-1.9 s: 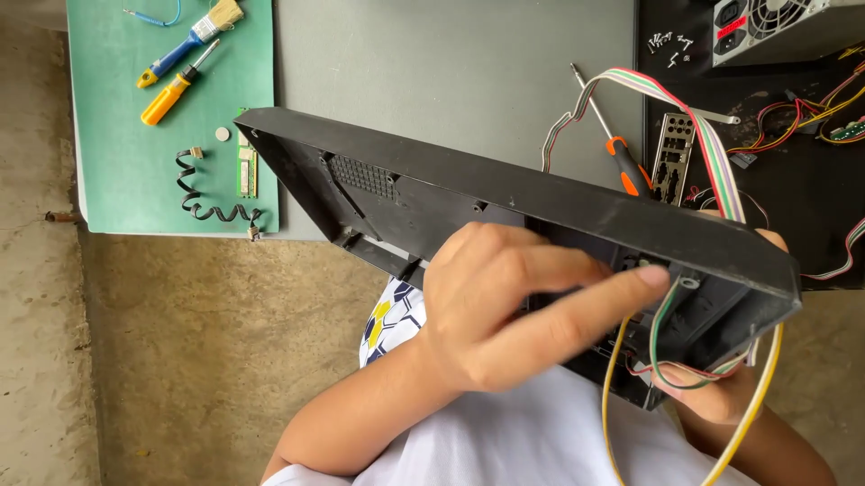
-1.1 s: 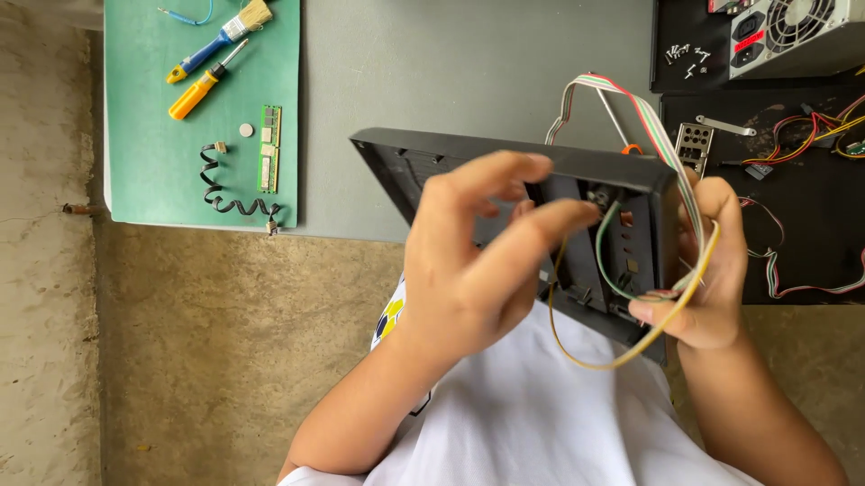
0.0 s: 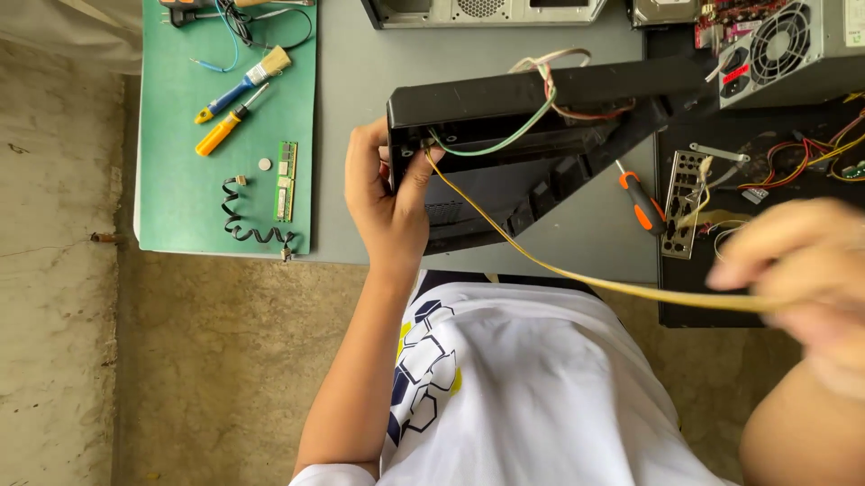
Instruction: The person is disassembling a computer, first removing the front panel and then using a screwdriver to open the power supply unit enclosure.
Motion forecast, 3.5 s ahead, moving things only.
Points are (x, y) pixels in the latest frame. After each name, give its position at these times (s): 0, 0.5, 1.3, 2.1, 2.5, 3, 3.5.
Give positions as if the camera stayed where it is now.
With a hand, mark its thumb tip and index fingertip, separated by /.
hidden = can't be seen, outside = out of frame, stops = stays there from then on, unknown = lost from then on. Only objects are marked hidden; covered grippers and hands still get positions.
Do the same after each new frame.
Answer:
black computer front panel: (520, 149) (510, 119) (434, 140) (528, 163) (520, 147) (513, 181) (516, 193)
multicolored ribbon cable: (547, 74) (539, 44) (558, 43) (572, 96) (513, 67) (521, 55) (534, 62)
left hand: (435, 145)/(417, 136) (457, 171)/(438, 158) (354, 162)/(348, 156) (440, 186)/(430, 175) (425, 147)/(398, 99) (463, 93)/(434, 66) (527, 120)/(521, 105)
right hand: (819, 298)/(773, 273) (521, 196)/(502, 160) (528, 118)/(527, 127) (748, 208)/(808, 191) (642, 94)/(702, 99) (553, 74)/(557, 70) (555, 91)/(556, 90)

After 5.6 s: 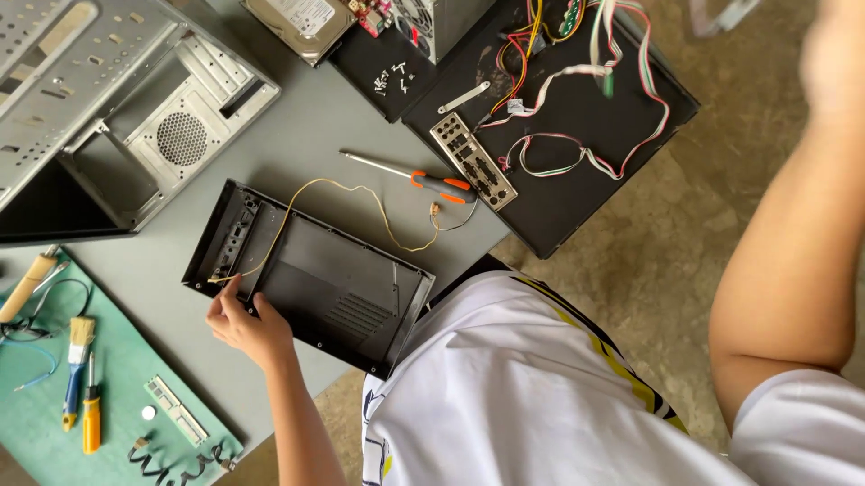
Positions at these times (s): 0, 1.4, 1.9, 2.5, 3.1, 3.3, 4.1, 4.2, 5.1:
black computer front panel: (311, 277) (253, 305) (275, 290) (284, 287) (351, 218) (372, 198) (370, 186) stops
orange and black screwdriver: (416, 177) (416, 177) (416, 177) (426, 185) (499, 147) (540, 138) (376, 287) (339, 307) (350, 267)
left hand: (259, 293)/(239, 280) (235, 355)/(264, 325) (294, 357)/(271, 355) (291, 359)/(276, 351) (355, 292)/(329, 282) (362, 278)/(340, 265) (377, 312)/(374, 284) (351, 311)/(364, 300) (332, 309)/(345, 297)
right hand: outside/(679, 13) (286, 323)/(280, 317) (373, 290)/(398, 275) (451, 207)/(457, 185) (510, 181)/(518, 177) (547, 177)/(558, 167) (399, 341)/(382, 298) (389, 368)/(354, 320) (328, 272)/(322, 298)

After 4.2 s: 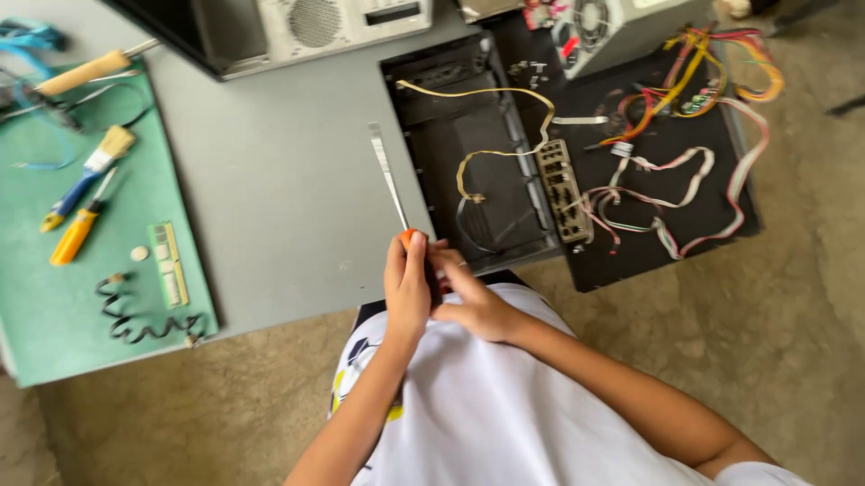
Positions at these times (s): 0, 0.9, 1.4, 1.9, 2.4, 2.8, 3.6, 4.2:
orange and black screwdriver: (408, 235) (435, 189) (249, 204) (370, 145) (238, 188) (192, 185) (262, 216) (242, 223)
gray power supply unit with wires: (622, 34) (622, 34) (622, 34) (622, 34) (622, 34) (622, 34) (635, 16) (639, 9)
left hand: (425, 242)/(435, 239) (398, 234)/(417, 229) (293, 216)/(307, 226) (404, 202)/(405, 224) (288, 217)/(307, 228) (234, 217)/(234, 232) (289, 237)/(284, 260) (283, 238)/(283, 264)
right hand: (429, 311)/(416, 253) (427, 195)/(412, 215) (374, 218)/(363, 198) (401, 157)/(332, 185) (540, 65)/(499, 75) (643, 26)/outside (629, 36)/outside (636, 45)/outside

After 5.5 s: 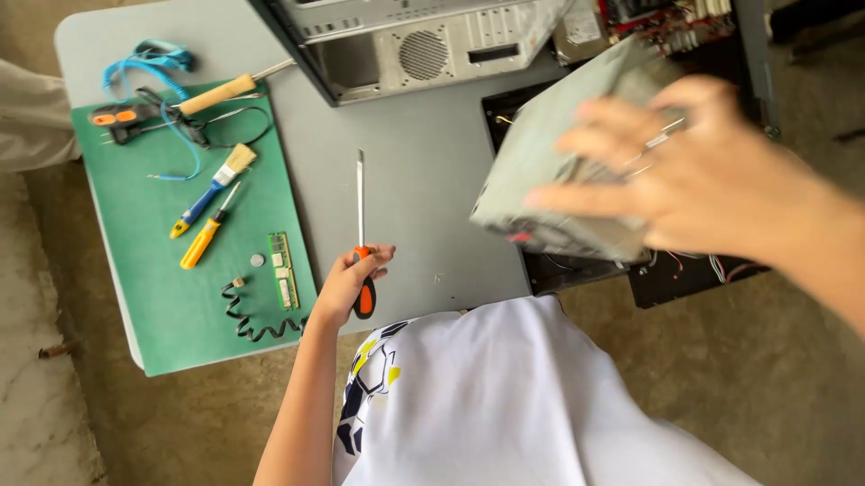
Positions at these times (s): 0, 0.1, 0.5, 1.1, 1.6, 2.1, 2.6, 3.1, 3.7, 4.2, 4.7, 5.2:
black computer front panel: (561, 263) (561, 263) (561, 263) (561, 263) (561, 263) (561, 263) (561, 263) (561, 263) (561, 263) (561, 263) (538, 178) (570, 171)
orange and black screwdriver: (362, 251) (345, 244) (357, 254) (526, 219) (572, 215) (560, 201) (607, 188) (474, 217) (358, 250) (356, 233) (269, 262) (359, 254)
gray power supply unit with wires: (574, 155) (501, 186) (428, 227) (424, 221) (393, 202) (367, 210) (393, 210) stops
left hand: (387, 257)/(393, 259) (375, 248)/(376, 263) (386, 247)/(380, 278) (530, 228)/(509, 193) (409, 190)/(388, 142) (350, 186)/(332, 151) (364, 184)/(356, 165) (447, 202)/(442, 190) (381, 239)/(384, 233) (334, 211)/(365, 198) (253, 231)/(257, 230) (324, 223)/(345, 215)
right hand: (632, 181)/(534, 176) (554, 204)/(460, 228) (453, 236)/(399, 270) (505, 275)/(490, 241) (559, 264)/(556, 253) (551, 256)/(548, 242) (578, 241)/(582, 222) (481, 255)/(479, 249) (510, 118)/(519, 134) (392, 306)/(375, 298) (580, 182)/(589, 178) (601, 201)/(591, 181)

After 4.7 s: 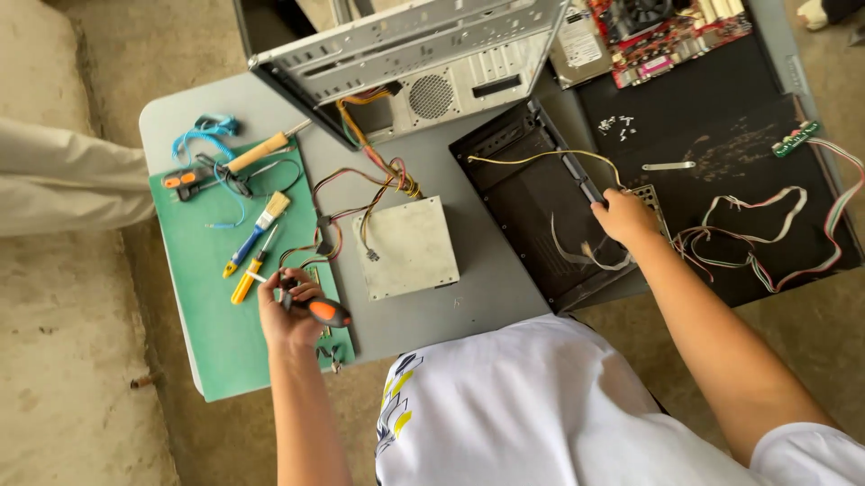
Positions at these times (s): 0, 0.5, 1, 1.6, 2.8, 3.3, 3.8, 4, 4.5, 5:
black computer front panel: (547, 203) (569, 195) (556, 203) stops
orange and black screwdriver: (295, 300) (372, 288) (411, 300) (410, 293) (410, 301) (415, 300) (412, 305) (426, 310) (477, 295) (539, 240)
metal slot cover strip: (669, 166) (669, 166) (669, 166) (670, 166) (648, 214) (645, 224) (645, 224) (645, 224) (645, 224) hidden
left hand: (281, 273)/(284, 271) (339, 262)/(358, 253) (389, 263)/(404, 267) (391, 262)/(401, 270) (397, 271)/(411, 278) (401, 272)/(415, 281) (402, 275)/(415, 287) (407, 277)/(419, 286) (467, 285)/(425, 275) (462, 290)/(463, 251)
right hand: (593, 202)/(604, 197) (604, 222)/(591, 203) (609, 224)/(624, 211) (691, 159)/(681, 159) (664, 239)/(660, 229) (692, 174)/(692, 159) unknown

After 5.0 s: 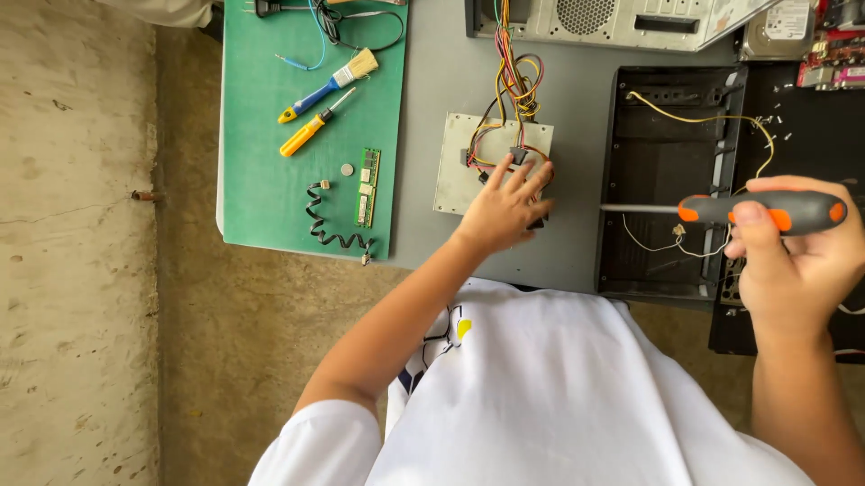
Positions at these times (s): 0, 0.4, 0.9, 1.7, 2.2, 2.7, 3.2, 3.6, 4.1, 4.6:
orange and black screwdriver: (696, 209) (621, 220) (570, 218) (569, 214) (562, 208) (554, 210) (560, 214) (557, 198) (564, 203) (554, 208)
left hand: (537, 230)/(563, 190) (392, 88)/(383, 59) (510, 218)/(526, 213) (520, 210)/(524, 216) (515, 210)/(525, 215) (552, 217)/(547, 206) (565, 234)/(579, 210) (573, 237)/(563, 194) (558, 240)/(574, 187) (516, 220)/(533, 211)
right hand: (739, 202)/(755, 192) (658, 224)/(676, 210) (589, 219)/(602, 206) (585, 208)/(599, 199) (583, 198)/(600, 189) (552, 227)/(568, 182) (569, 226)/(597, 208) (555, 190)/(592, 171) (574, 198)/(594, 177) (560, 201)/(595, 182)

